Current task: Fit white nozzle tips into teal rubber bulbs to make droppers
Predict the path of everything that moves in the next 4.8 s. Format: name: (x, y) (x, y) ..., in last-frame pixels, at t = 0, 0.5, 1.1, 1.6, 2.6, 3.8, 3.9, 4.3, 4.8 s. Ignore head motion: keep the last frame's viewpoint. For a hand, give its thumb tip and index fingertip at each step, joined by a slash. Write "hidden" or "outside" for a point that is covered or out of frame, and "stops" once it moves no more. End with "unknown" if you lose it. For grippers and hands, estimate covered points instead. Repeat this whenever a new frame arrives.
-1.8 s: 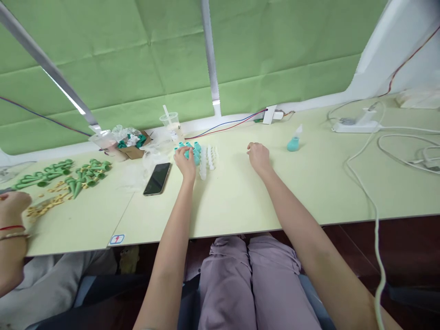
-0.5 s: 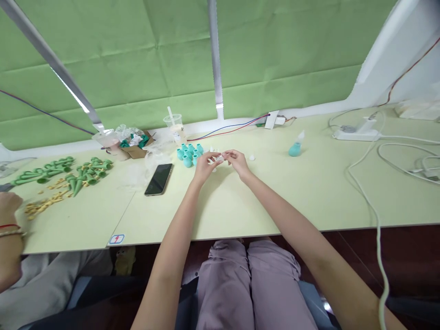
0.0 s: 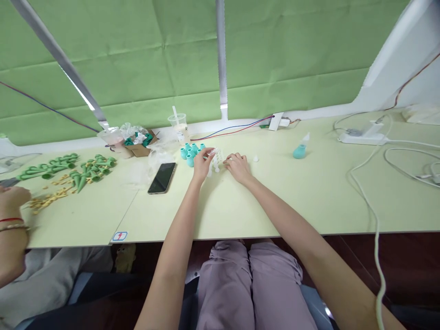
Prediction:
white pointed nozzle tip: (256, 159) (256, 159) (256, 159) (256, 159) (256, 159) (255, 157) (255, 157) (234, 150) (229, 154)
translucent white nozzle collar: (212, 153) (214, 155) (221, 156) stops
left hand: (215, 152)/(215, 150) (216, 154)/(218, 152) (224, 156)/(225, 155) (225, 156)/(225, 153) (227, 159)/(227, 153) (225, 159)/(222, 153) (225, 160)/(223, 153) stops
right hand: (226, 165)/(224, 165) (229, 158)/(228, 161) (226, 155)/(223, 154) (226, 155)/(223, 155) (229, 156)/(224, 154) (250, 153)/(251, 148) (254, 158)/(253, 155) (232, 153)/(231, 148) (229, 153)/(230, 154)

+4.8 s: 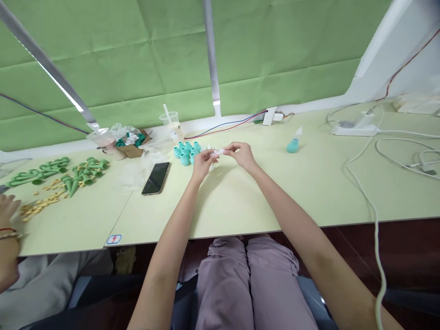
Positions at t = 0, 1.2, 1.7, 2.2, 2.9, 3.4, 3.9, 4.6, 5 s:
teal rubber bulb: (185, 160) (185, 160) (179, 154) (181, 152) (214, 158) (216, 159) (216, 162) stops
white pointed nozzle tip: (221, 151) (224, 156) (229, 152) (228, 152) (226, 154) (226, 158) (226, 160) (225, 163) (227, 166)
translucent white nozzle collar: (215, 154) (222, 157) (229, 155) (228, 154) (222, 154) (223, 158) (223, 161) (223, 164) (224, 166)
left hand: (220, 155)/(218, 152) (223, 158)/(225, 154) (183, 156)/(175, 151) (187, 150)/(184, 145) (221, 158)/(218, 153) (222, 159)/(220, 155) (221, 161)/(222, 157) (223, 165)/(223, 154) (226, 166)/(228, 150)
right hand: (221, 150)/(223, 151) (222, 152)/(222, 155) (229, 148)/(228, 149) (228, 149)/(227, 149) (224, 153)/(225, 151) (223, 157)/(223, 155) (223, 159)/(222, 158) (223, 161)/(222, 159) (225, 165)/(225, 162)

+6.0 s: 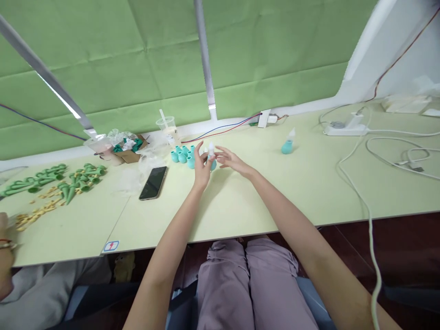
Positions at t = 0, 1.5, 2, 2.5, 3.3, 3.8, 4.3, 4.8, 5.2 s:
teal rubber bulb: (213, 164) (234, 154) (235, 154) (234, 152) (301, 138) (296, 147) (297, 148) (293, 154) (293, 154)
white pointed nozzle tip: (210, 147) (238, 141) (232, 140) (234, 141) (274, 139) (301, 138) stops
translucent white nozzle collar: (211, 155) (236, 146) (234, 147) (234, 147) hidden hidden hidden (296, 145) (296, 145)
left hand: (214, 155)/(203, 142) (187, 153)/(187, 151) (190, 153)/(190, 152) (191, 153)/(192, 153) (192, 153)/(192, 153) (192, 154)/(192, 153) (193, 155)/(194, 154) (193, 155)/(194, 154) (189, 154)/(191, 153)
right hand: (216, 159)/(213, 148) (227, 156)/(228, 152) (224, 157)/(229, 157) (228, 155)/(229, 151) (294, 138)/(301, 136) (295, 151)/(306, 143) (293, 153)/(301, 145) (246, 144)/(249, 135) (203, 177)/(196, 169)

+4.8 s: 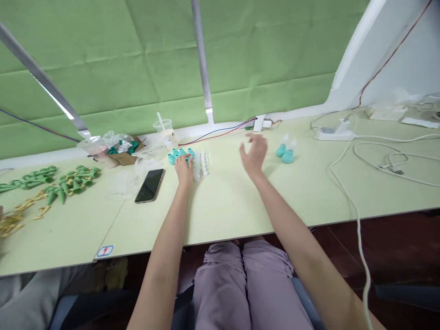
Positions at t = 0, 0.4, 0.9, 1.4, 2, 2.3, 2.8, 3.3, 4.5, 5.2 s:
white pointed nozzle tip: (197, 177) (197, 176) (209, 162) (210, 161) (195, 159) (196, 159) (195, 159) (186, 159) (191, 163) (205, 166)
left hand: (191, 157)/(192, 157) (187, 157)/(188, 155) (199, 156)/(199, 153) (211, 162)/(211, 157) (197, 157)/(196, 154) (196, 158)/(196, 154) (196, 159)/(196, 155) (188, 159)/(188, 155) (196, 165)/(194, 162) (207, 168)/(207, 169)
right hand: (242, 147)/(245, 138) (200, 179)/(194, 172) (209, 161)/(211, 160) (216, 156)/(215, 162) (213, 168)/(209, 165) (209, 163)/(207, 162) (209, 164)/(207, 165) (210, 163)/(209, 164) (211, 162)/(210, 163) (214, 159)/(213, 159)

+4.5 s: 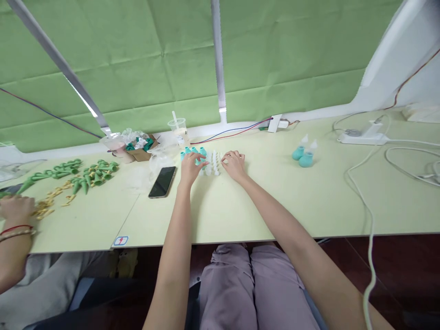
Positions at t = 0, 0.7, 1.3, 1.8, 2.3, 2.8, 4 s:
white pointed nozzle tip: (203, 161) (217, 165) (228, 162) (233, 166) (230, 164) (230, 164) (234, 169)
left hand: (209, 163)/(206, 161) (219, 167)/(219, 168) (229, 164)/(222, 165) (234, 168)/(233, 164) (230, 165)/(229, 161) (230, 166)/(230, 162) (233, 169)/(235, 168)
right hand: (223, 161)/(222, 162) (226, 158)/(225, 158) (232, 160)/(232, 160) (233, 159)/(233, 159) (232, 161)/(232, 161) (232, 162)/(231, 162) (233, 170)/(235, 168)

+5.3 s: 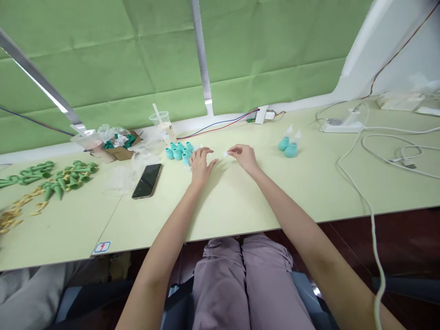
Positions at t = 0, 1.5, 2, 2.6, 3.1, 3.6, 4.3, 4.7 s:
white pointed nozzle tip: (225, 154) (245, 155) stops
translucent white nozzle collar: hidden (210, 162) (201, 154) (196, 157) (200, 158) (201, 159) (202, 155) (203, 155)
left hand: (216, 159)/(213, 153) (210, 155)/(207, 158) (205, 155)/(203, 151) (200, 157)/(197, 154) (204, 160)/(201, 157) (205, 160)/(203, 157) (205, 158)/(203, 153) (207, 157)/(203, 152)
right hand: (227, 152)/(228, 154) (212, 166)/(208, 160) (217, 162)/(213, 159) (210, 160)/(209, 158) (214, 159)/(213, 159) (209, 151)/(208, 149) (204, 153)/(202, 153) (205, 152)/(203, 153)

